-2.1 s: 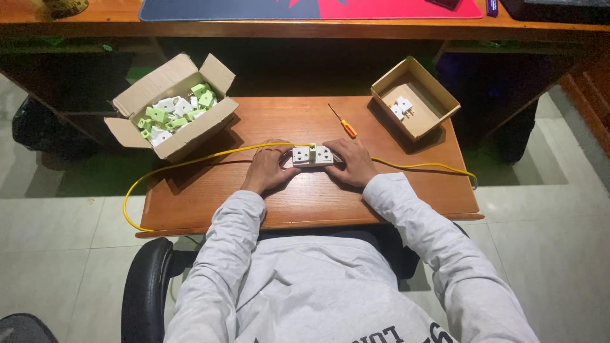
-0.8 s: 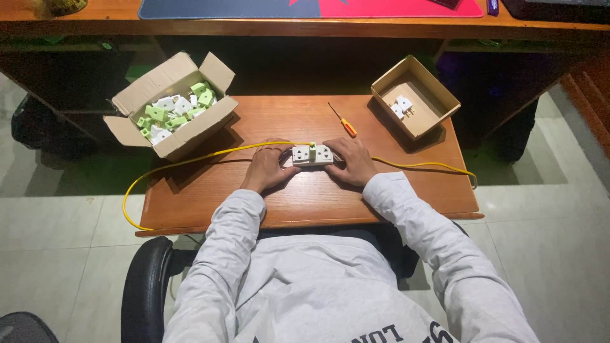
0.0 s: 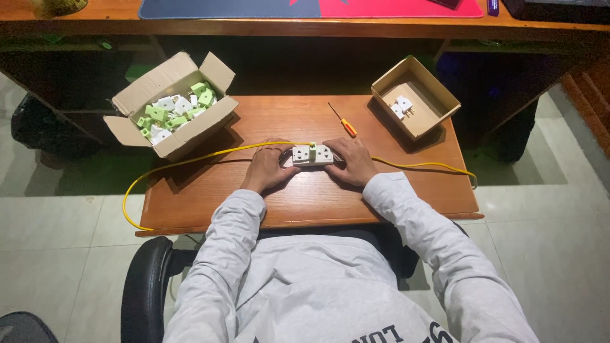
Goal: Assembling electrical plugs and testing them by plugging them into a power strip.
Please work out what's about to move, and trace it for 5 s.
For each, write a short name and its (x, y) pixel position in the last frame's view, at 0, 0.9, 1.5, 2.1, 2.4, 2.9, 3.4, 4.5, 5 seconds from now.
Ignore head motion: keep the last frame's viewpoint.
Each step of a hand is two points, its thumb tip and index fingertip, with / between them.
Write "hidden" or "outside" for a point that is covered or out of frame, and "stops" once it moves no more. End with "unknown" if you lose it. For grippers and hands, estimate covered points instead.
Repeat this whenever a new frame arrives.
green plug with yellow cord: (313, 151) (313, 151) (313, 151) (313, 151) (312, 149) (310, 149) (291, 136) (327, 143) (319, 145)
white power strip: (313, 155) (313, 155) (313, 155) (313, 155) (313, 155) (313, 156) (325, 154) (352, 161) (352, 161)
left hand: (296, 170)/(294, 147) (295, 170)/(294, 148) (296, 170)/(294, 147) (306, 156)/(307, 150) (314, 158)/(310, 145) (312, 152)/(313, 143) (290, 136)/(284, 124) (318, 169)/(314, 162) (319, 154)/(315, 145)
right hand: (326, 168)/(322, 144) (326, 168)/(322, 144) (325, 168)/(322, 144) (325, 167)/(320, 144) (325, 167)/(320, 143) (321, 169)/(318, 146) (337, 167)/(335, 143) (331, 147)/(324, 132) (340, 130)/(336, 124)

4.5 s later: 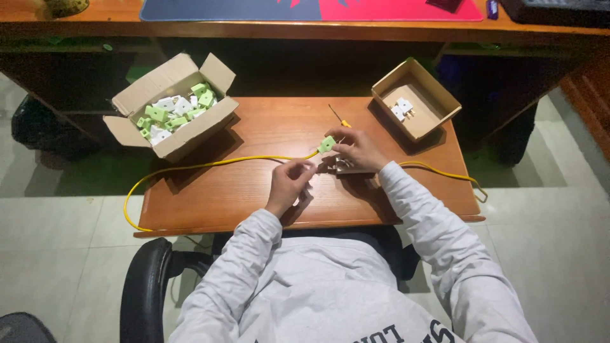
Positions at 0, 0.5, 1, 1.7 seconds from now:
green plug with yellow cord: (327, 145) (318, 147) (292, 143) (299, 146)
left hand: (318, 171)/(314, 164) (318, 156)/(315, 147) (298, 151)/(293, 140) (305, 155)/(301, 147)
right hand: (330, 149)/(324, 134) (339, 132)/(336, 126) (352, 175)/(350, 155) (343, 130)/(347, 127)

